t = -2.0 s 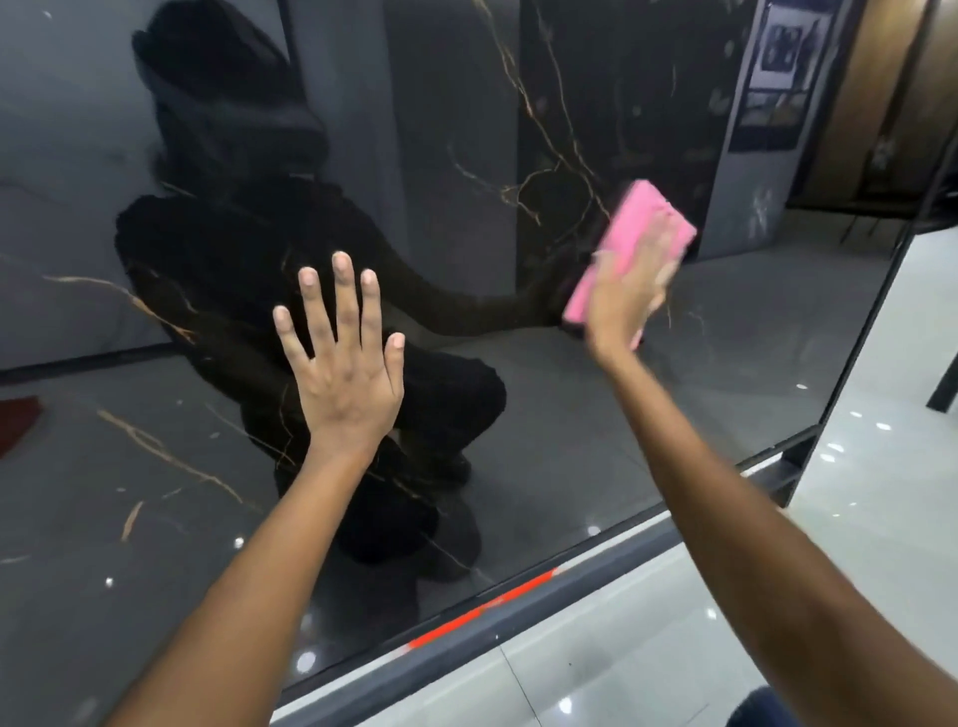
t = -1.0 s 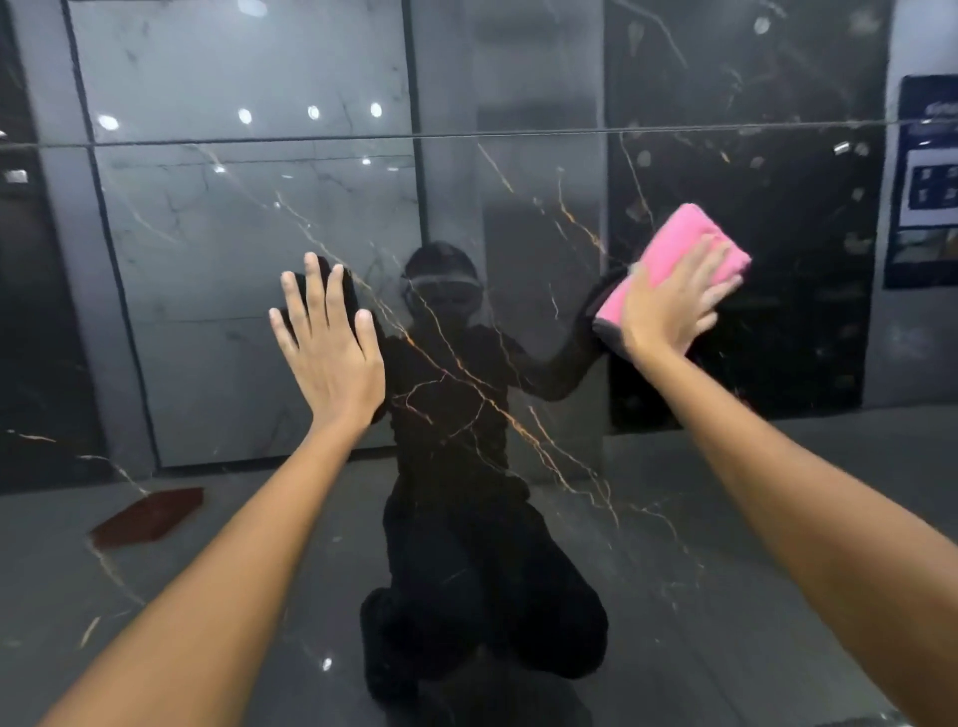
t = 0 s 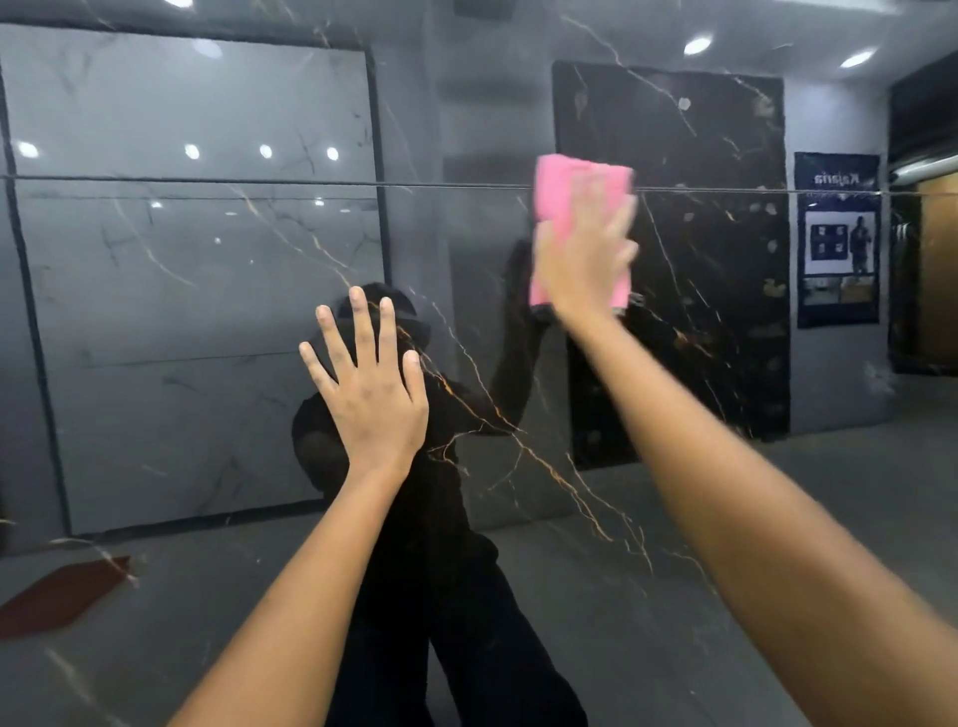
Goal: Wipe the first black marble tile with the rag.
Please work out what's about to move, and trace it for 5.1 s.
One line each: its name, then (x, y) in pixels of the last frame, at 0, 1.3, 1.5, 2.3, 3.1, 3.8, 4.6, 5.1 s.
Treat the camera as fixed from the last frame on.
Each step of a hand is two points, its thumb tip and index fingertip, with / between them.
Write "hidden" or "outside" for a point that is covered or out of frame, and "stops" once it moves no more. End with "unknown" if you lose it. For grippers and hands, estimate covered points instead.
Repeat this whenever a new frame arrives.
pink rag: (582, 235) (691, 324) (650, 383) (656, 282) (730, 319) (619, 467) (654, 316) (626, 348)
left hand: (402, 352)/(373, 300) (523, 310)/(504, 268) (524, 323)/(500, 273) (526, 322)/(496, 276) (559, 410)/(541, 362) (532, 470)/(520, 422) (517, 492)/(492, 445) (508, 492)/(476, 452)
right hand: (523, 245)/(543, 187) (657, 324)/(708, 284) (647, 412)/(635, 344) (630, 315)/(633, 244) (701, 335)/(708, 273) (624, 521)/(584, 478) (620, 367)/(605, 303) (602, 382)/(589, 316)

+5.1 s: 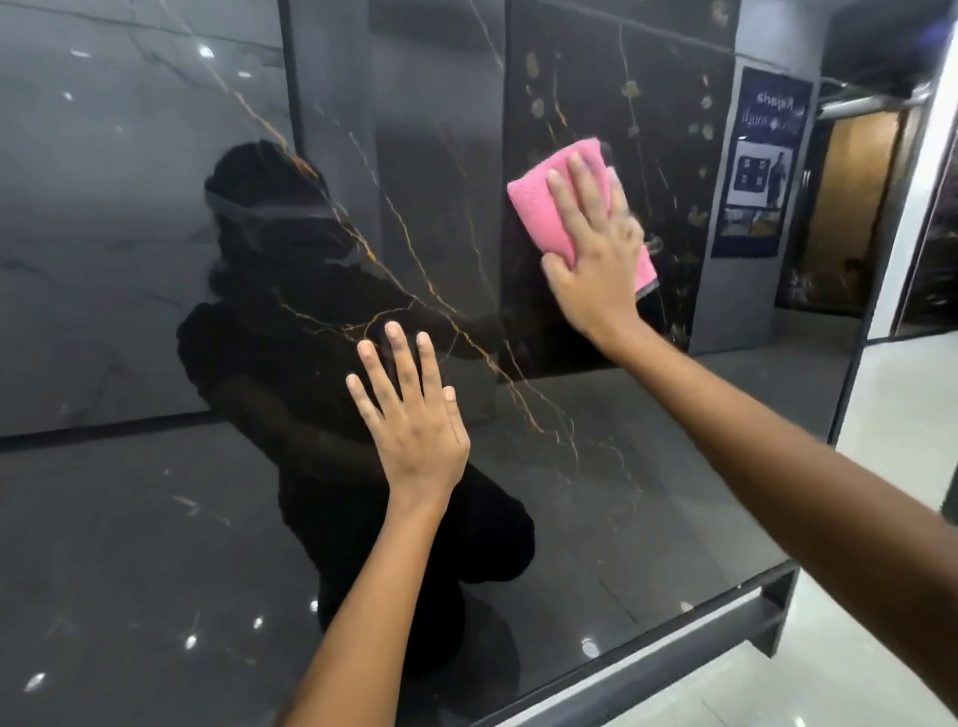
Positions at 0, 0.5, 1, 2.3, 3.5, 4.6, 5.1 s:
pink rag: (581, 225) (602, 299) (726, 232) (613, 532) (639, 500) (622, 549) (700, 564)
left hand: (439, 383)/(404, 335) (434, 380)/(405, 332) (536, 365)/(507, 323) (496, 457)/(478, 417) (482, 496)/(468, 459) (520, 592)/(500, 558) (601, 536)/(605, 502)
right hand: (550, 264)/(544, 182) (596, 337)/(576, 273) (689, 263)/(708, 189) (612, 545)/(591, 522) (630, 502)/(611, 475) (602, 574)/(602, 538) (712, 550)/(735, 556)

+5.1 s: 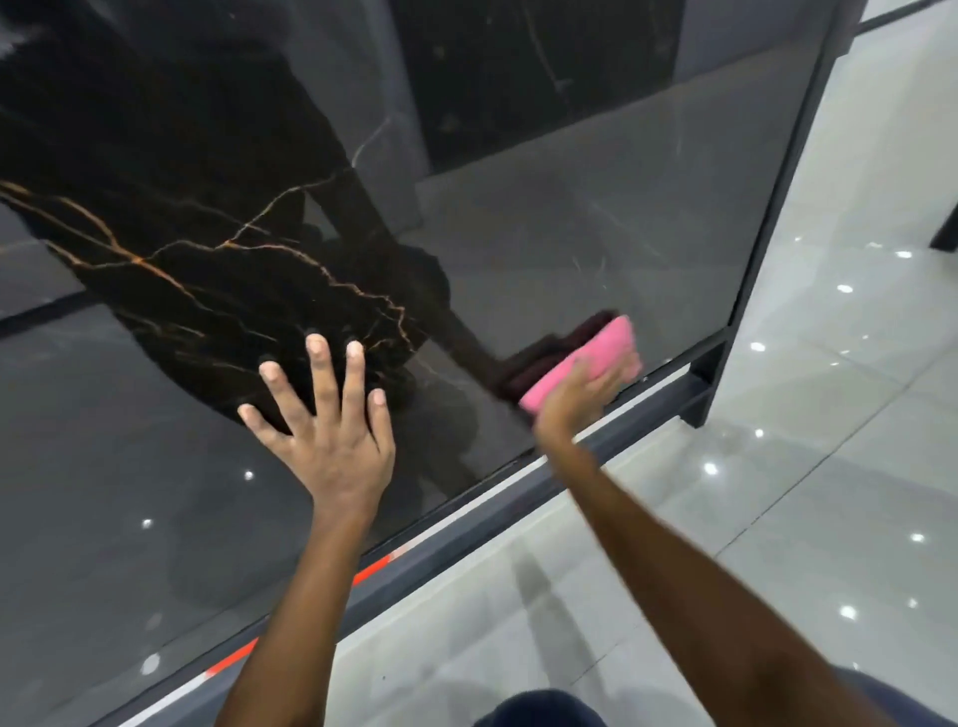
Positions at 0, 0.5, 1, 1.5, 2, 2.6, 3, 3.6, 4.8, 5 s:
pink rag: (582, 369) (610, 360) (535, 284) (506, 61) outside outside outside hidden outside outside
left hand: (370, 385)/(337, 340) (376, 390)/(343, 348) (327, 335)/(287, 280) (159, 152)/outside (155, 141)/outside unknown
right hand: (594, 350)/(631, 348) (618, 340)/(655, 337) (515, 257)/(558, 196) (470, 95)/outside outside outside outside unknown

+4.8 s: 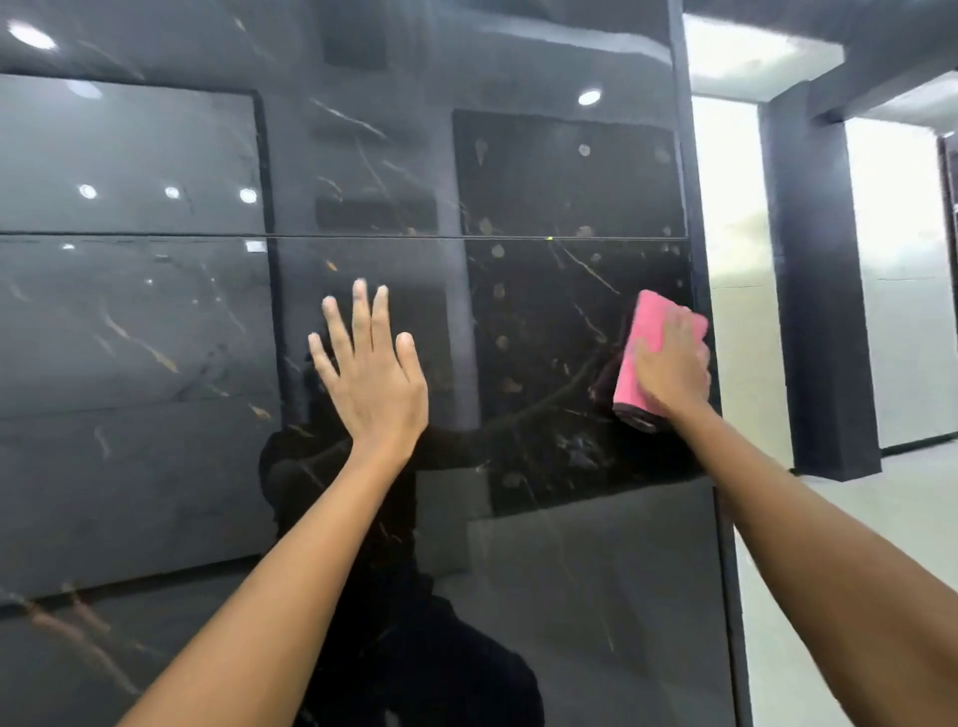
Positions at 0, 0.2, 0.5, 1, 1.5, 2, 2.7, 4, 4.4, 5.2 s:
pink rag: (659, 357) (546, 368) (659, 282) (646, 279) (696, 316) (651, 320) (698, 443) (579, 562) (502, 639) (534, 405)
left hand: (398, 343)/(372, 297) (403, 359)/(373, 311) (404, 362)/(371, 314) (404, 361)/(373, 314) (415, 394)/(383, 349) (415, 402)/(385, 356) (443, 502)/(416, 454) (384, 570)/(343, 530) (386, 574)/(345, 533) (292, 587)/(265, 537)
right hand: (630, 343)/(666, 311) (514, 389)/(508, 328) (646, 267)/(693, 238) (633, 282)/(654, 231) (678, 310)/(691, 259) (644, 335)/(647, 282) (676, 445)/(709, 398) (566, 565)/(532, 518) (521, 677)/(466, 645) (498, 431)/(491, 369)

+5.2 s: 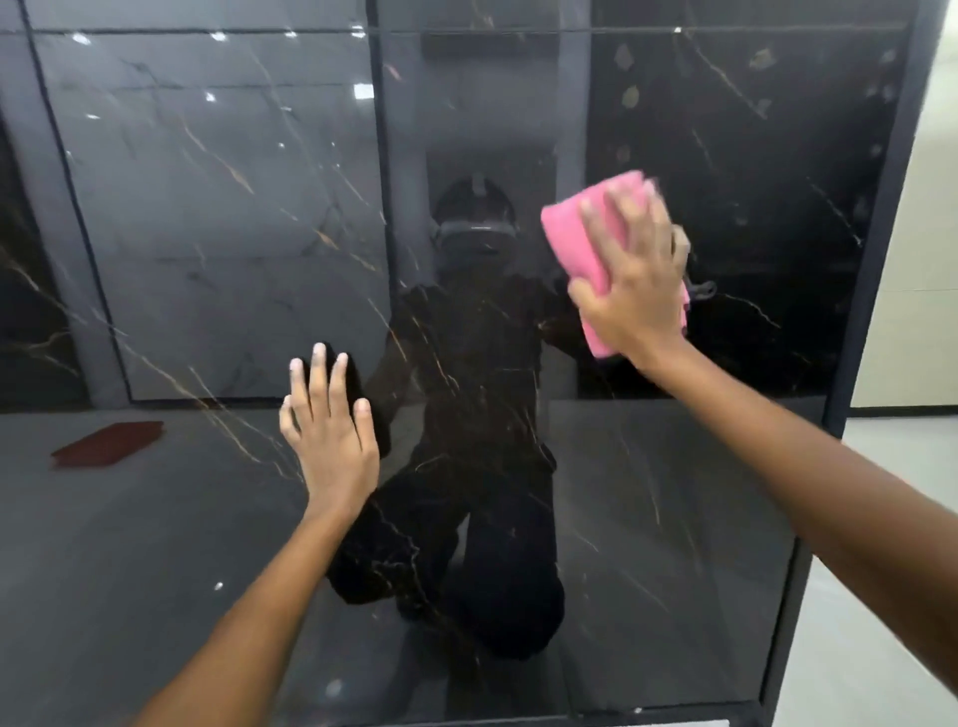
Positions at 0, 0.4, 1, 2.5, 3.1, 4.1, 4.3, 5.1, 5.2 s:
pink rag: (614, 261) (517, 446) (517, 327) (826, 349) (722, 406) (669, 494) (621, 522) (771, 484) (771, 482)
left hand: (358, 404)/(337, 359) (356, 452)/(339, 402) (355, 450)/(337, 403) (540, 433)/(533, 391) (514, 481)/(504, 438) (501, 527)/(491, 488) (547, 504)/(530, 464) stops
right hand: (567, 287)/(568, 214) (511, 437)/(467, 393) (482, 394)/(451, 342) (790, 342)/(842, 284) (682, 409)/(729, 354) (649, 518)/(649, 463) (593, 548)/(600, 492) (739, 482)/(787, 431) (733, 504)/(784, 453)

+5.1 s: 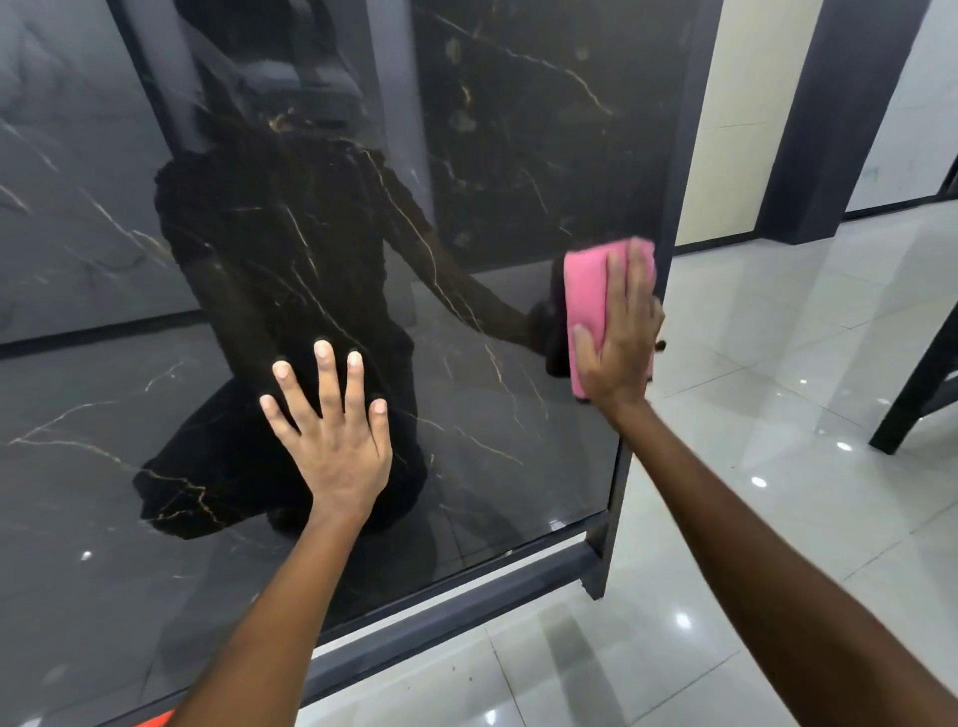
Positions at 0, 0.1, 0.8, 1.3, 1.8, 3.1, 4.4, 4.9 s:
pink rag: (609, 316) (609, 315) (555, 501) (446, 516) (438, 536) (481, 548) (425, 440) (395, 482)
left hand: (370, 393)/(337, 348) (371, 395)/(338, 349) (367, 408)/(343, 360) (321, 467)/(283, 431) (324, 470)/(289, 432) (377, 485)/(334, 456) (258, 549)/(236, 511) (143, 606)/(89, 582)
right hand: (579, 322)/(623, 255) (575, 346)/(620, 280) (528, 500)/(556, 454) (462, 520)/(409, 526) (446, 550)/(393, 547) (457, 545)/(504, 513) (398, 470)/(384, 422) (368, 497)/(337, 457)

